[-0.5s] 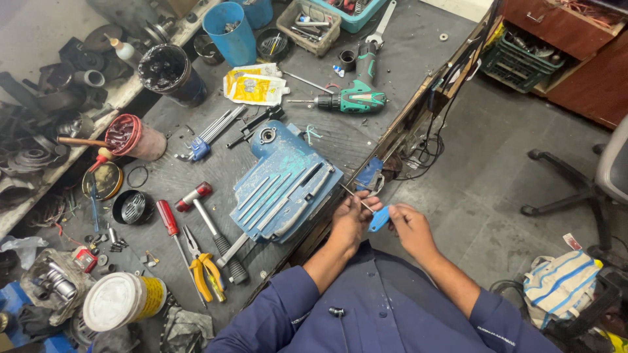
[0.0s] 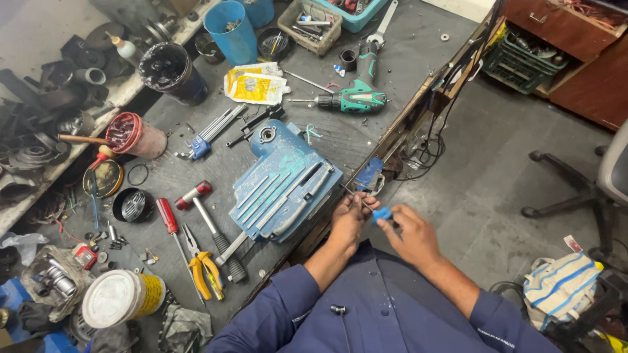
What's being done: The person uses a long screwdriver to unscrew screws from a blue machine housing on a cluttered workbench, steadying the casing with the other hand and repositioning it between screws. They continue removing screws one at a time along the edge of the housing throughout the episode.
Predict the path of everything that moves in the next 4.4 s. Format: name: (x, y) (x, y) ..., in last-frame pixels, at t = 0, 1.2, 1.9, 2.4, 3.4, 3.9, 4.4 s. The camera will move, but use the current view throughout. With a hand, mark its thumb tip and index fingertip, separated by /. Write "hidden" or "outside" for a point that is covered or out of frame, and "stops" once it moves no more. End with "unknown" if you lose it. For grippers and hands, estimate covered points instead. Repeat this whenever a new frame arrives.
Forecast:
right hand: (385, 224)/(388, 215) (386, 211)/(373, 226) (385, 214)/(380, 226) (386, 218)/(384, 220) (386, 210)/(380, 221) stops

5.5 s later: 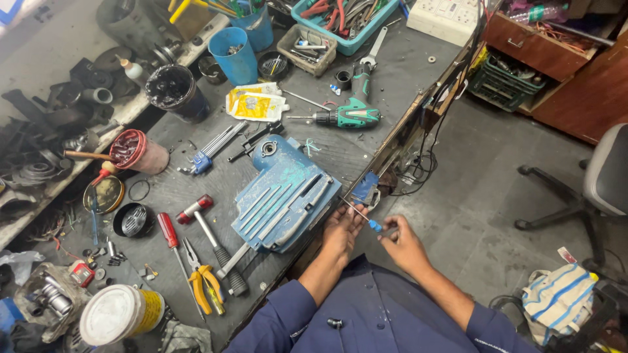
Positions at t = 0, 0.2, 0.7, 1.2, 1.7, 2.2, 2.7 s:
right hand: (381, 233)/(382, 228) (383, 224)/(378, 233) (379, 226)/(373, 240) (382, 228)/(387, 223) (382, 220)/(375, 235) (380, 233)/(377, 236) (379, 222)/(375, 229)

